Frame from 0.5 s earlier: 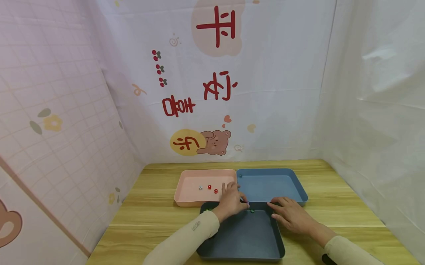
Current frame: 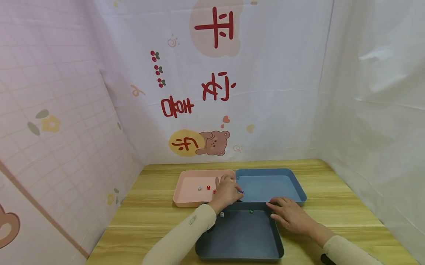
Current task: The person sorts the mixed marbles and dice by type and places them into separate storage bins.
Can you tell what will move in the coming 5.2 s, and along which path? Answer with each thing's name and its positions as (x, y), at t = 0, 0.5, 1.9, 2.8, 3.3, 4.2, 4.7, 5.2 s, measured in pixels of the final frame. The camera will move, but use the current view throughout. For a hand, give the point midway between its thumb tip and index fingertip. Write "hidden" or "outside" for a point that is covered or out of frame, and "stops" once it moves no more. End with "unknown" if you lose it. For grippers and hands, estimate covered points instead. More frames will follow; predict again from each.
small blue die: (243, 194) (228, 178) (221, 191) stops
left hand: (244, 196) (229, 181) (214, 177) (234, 181) (243, 189) (252, 207) (253, 210) (252, 211)

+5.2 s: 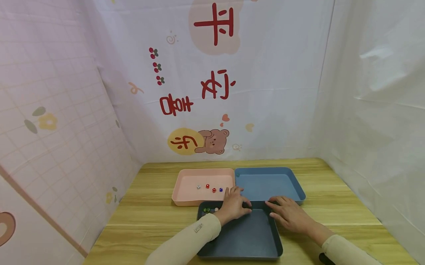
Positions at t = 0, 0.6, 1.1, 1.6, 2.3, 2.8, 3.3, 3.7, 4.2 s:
green glass marble: (251, 208) (251, 210) (250, 208) (253, 202) (247, 183) (239, 177) stops
left hand: (252, 210) (251, 212) (251, 211) (254, 205) (248, 184) (247, 181) (241, 181) (241, 182) (236, 180)

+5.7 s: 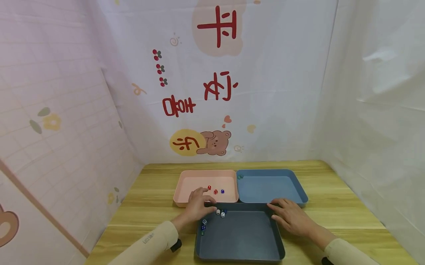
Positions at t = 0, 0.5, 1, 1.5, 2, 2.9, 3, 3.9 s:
white die: (218, 212) (218, 212) (218, 213) (218, 212) (212, 210) (219, 213) (220, 213) (207, 189)
left hand: (216, 208) (218, 213) (218, 216) (218, 214) (211, 203) (220, 215) (220, 216) (208, 192)

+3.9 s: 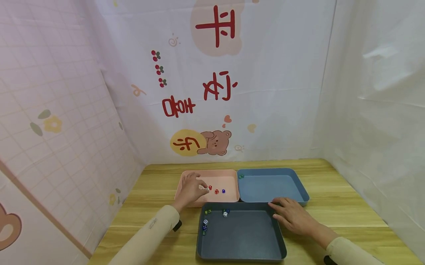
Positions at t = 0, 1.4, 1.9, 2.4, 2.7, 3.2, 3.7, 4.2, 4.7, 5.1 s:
white die: (208, 189) (198, 195) stops
left hand: (208, 192) (196, 180) (196, 179) (200, 183) (204, 185) (210, 193) (219, 203) (224, 214) (225, 217) (226, 217)

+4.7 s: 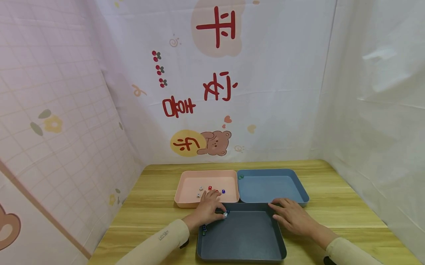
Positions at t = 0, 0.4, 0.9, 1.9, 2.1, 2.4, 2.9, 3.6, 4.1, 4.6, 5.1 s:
white die: (225, 214) (225, 215) (224, 214) (215, 197) (213, 194) (209, 189) (205, 185) (205, 197) stops
left hand: (225, 217) (225, 217) (225, 217) (216, 199) (213, 197) (209, 192) (206, 186) (205, 183) (203, 184) (200, 197) (203, 210)

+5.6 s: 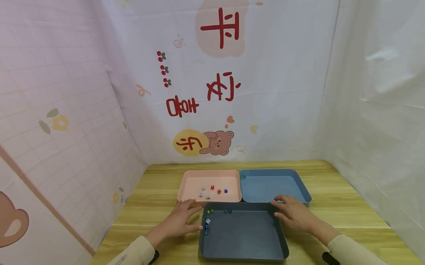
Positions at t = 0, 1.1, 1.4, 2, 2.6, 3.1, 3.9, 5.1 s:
green glass marble: (207, 233) (207, 233) (207, 233) (207, 233) (207, 233) (207, 233) (208, 231) (239, 194)
right hand: (274, 209) (252, 204) (242, 201) (220, 202) (211, 220) (207, 231) (209, 235) (240, 197)

